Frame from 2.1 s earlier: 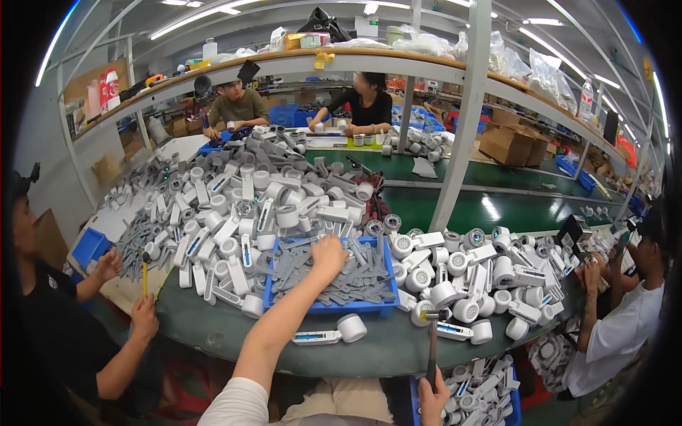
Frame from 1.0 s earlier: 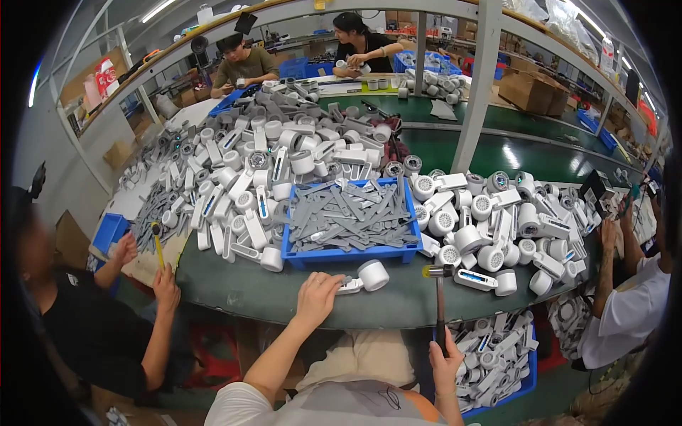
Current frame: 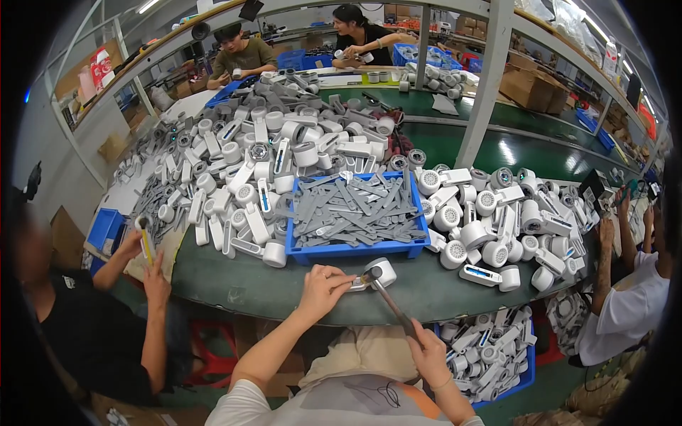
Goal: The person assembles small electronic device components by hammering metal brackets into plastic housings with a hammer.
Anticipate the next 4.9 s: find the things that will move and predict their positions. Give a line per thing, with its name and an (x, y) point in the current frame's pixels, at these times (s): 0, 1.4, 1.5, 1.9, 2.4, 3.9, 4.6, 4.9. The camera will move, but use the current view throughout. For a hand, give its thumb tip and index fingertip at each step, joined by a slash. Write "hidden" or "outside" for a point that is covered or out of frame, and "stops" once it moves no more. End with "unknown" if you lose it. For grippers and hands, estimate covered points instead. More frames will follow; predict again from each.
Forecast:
small hammer with dark handle: (393, 306) (381, 304) (386, 303) (381, 313) (359, 317) (397, 303) (405, 305) (472, 313)
flat gray cover strip: (356, 282) (342, 287) (344, 290) (347, 288) (354, 287) (349, 287) hidden hidden
left hand: (348, 286)/(352, 276) (340, 295)/(334, 283) (342, 297)/(336, 286) (345, 297)/(338, 287) (346, 297)/(338, 287) (342, 296)/(337, 285) (203, 220)/(185, 205) (377, 271)/(380, 263)
right hand: (410, 340)/(413, 321) (408, 337)/(409, 316) (408, 339)/(410, 319) (405, 345)/(406, 326) (394, 348)/(390, 330) (417, 338)/(420, 318) (413, 341)/(422, 322) (461, 345)/(476, 331)

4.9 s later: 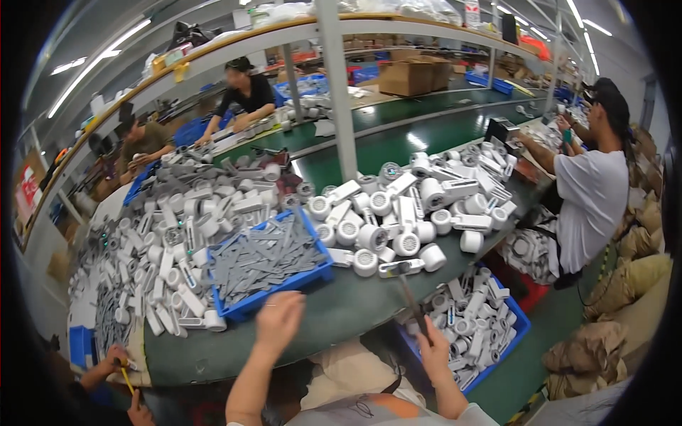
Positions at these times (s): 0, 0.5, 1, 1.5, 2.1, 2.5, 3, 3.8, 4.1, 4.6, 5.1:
small hammer with dark handle: (413, 304) (443, 310) (370, 311) (374, 312) (367, 310) (359, 307) (362, 311) (364, 314) (362, 316) (359, 319) (363, 322)
white plastic fan housing: (416, 264) (411, 271) (295, 319) stops
flat gray cover strip: hidden hidden hidden hidden hidden hidden hidden (224, 270) (255, 313) (281, 325) (286, 325)
left hand: (296, 305)/(295, 297) (393, 290)/(390, 278) (277, 309)/(275, 301) (265, 255)/(267, 246) (210, 282)/(205, 281) (118, 306)/(112, 300) (218, 275)/(214, 275) (226, 277)/(217, 266) (245, 316)/(241, 309) (278, 333)/(276, 321) (283, 330)/(280, 319)
right hand: (418, 336)/(425, 318) (440, 344)/(448, 326) (387, 340)/(388, 321) (389, 341)/(387, 325) (382, 339)/(380, 323) (377, 337)/(374, 321) (379, 339)/(376, 323) (381, 342)/(380, 323) (381, 344)/(380, 326) (380, 350)/(378, 331) (382, 354)/(380, 334)

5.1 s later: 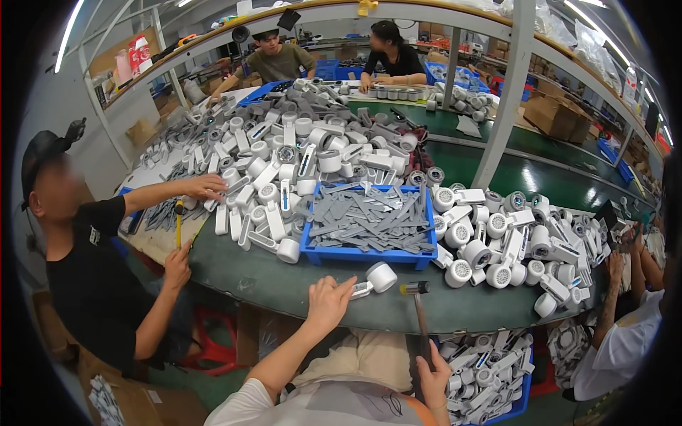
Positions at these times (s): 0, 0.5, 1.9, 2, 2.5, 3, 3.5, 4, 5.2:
small hammer with dark handle: (422, 323) (393, 308) (377, 313) (374, 311) (357, 315) (379, 314) (400, 303) (401, 312) (462, 337)
white plastic fan housing: (364, 286) (365, 285) (365, 287) (365, 285) (369, 285) (369, 284) (366, 286) (325, 286) hidden
flat gray cover strip: (356, 289) (357, 289) (347, 293) (345, 293) (355, 290) (349, 291) (350, 291) (311, 294) hidden
left hand: (351, 292)/(354, 280) (350, 293)/(354, 282) (346, 302)/(341, 291) (347, 302)/(341, 291) (349, 301)/(341, 291) (349, 302)/(342, 292) (349, 302)/(343, 291) (307, 303)/(300, 292) (438, 262)/(443, 251)
right hand: (419, 360)/(429, 341) (410, 343)/(414, 324) (405, 346)/(404, 327) (405, 346)/(401, 326) (392, 347)/(387, 328) (407, 347)/(405, 328) (418, 340)/(420, 320) (413, 346)/(417, 328) (445, 372)/(461, 357)

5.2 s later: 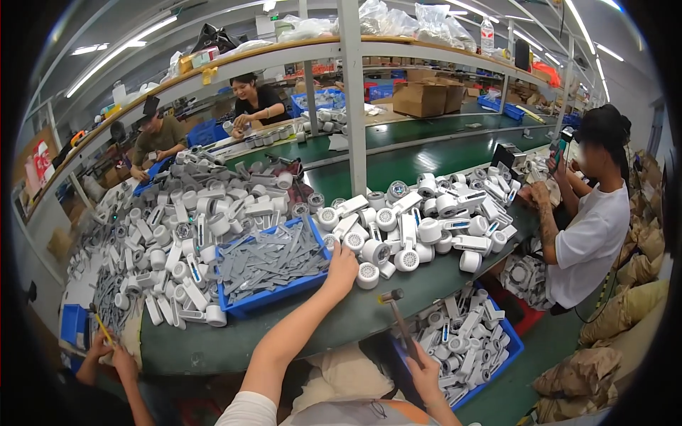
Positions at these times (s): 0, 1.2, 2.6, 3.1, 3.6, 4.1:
small hammer with dark handle: (403, 325) (372, 320) (372, 325) (348, 320) (341, 321) (339, 327)
white plastic fan housing: (357, 272) (313, 315) stops
left hand: (350, 273)/(350, 262) (268, 259)/(269, 251) (309, 320)/(309, 313) (309, 320)/(304, 312) (309, 320)/(299, 307) (302, 330)/(294, 322)
right hand: (407, 359)/(413, 341) (385, 353)/(388, 334) (387, 359)/(389, 339) (376, 347)/(371, 329) (375, 343)/(367, 327) (368, 352)/(360, 335)

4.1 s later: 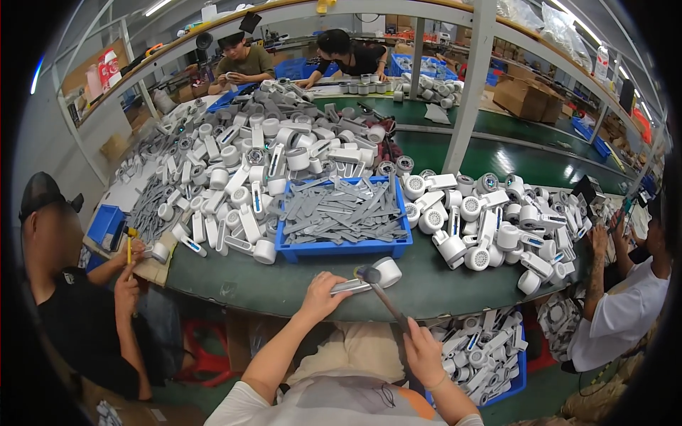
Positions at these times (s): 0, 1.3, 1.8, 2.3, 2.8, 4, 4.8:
small hammer with dark handle: (389, 304) (357, 311) (364, 310) (382, 305) (400, 301) (395, 303) (462, 334)
left hand: (349, 293)/(343, 282) (347, 296)/(340, 284) (345, 296)/(340, 285) (347, 298)/(342, 286) (345, 298)/(340, 287) (233, 187)/(228, 171) (483, 282)/(488, 259)
right hand: (406, 338)/(407, 318) (389, 340)/(383, 322) (393, 341)/(389, 322) (405, 340)/(406, 321) (416, 334)/(418, 315) (402, 337)/(408, 320) (446, 365)/(461, 351)

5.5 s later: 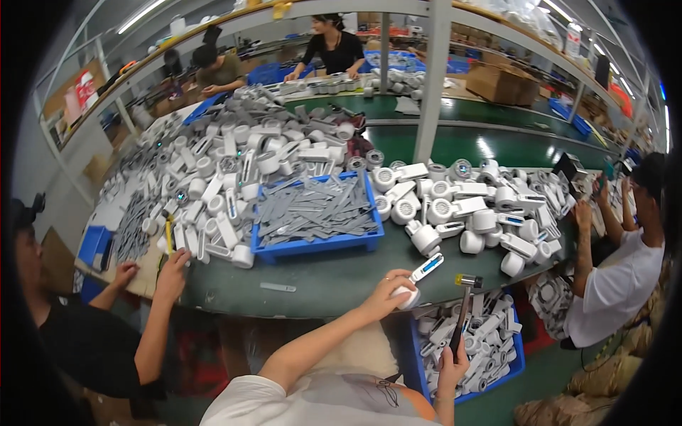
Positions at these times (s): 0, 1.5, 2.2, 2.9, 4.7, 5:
small hammer with dark handle: (462, 312) (417, 300) (411, 302) (397, 302) (379, 300) (376, 300)
white plastic fan housing: (419, 278) (356, 281) (345, 287) (336, 287) (354, 282) (351, 284)
flat gray cover strip: (278, 286) (278, 286) (278, 286) (282, 277) (341, 288) (335, 289)
left hand: (407, 294)/(412, 289) (347, 314)/(335, 295) (318, 305)/(312, 289) (282, 280)/(281, 279) (339, 289)/(337, 285) (334, 295)/(329, 284)
right hand: (445, 348)/(456, 332) (413, 340)/(421, 322) (408, 341)/(415, 322) (396, 342)/(408, 323) (401, 334)/(401, 315) (399, 334)/(399, 314)

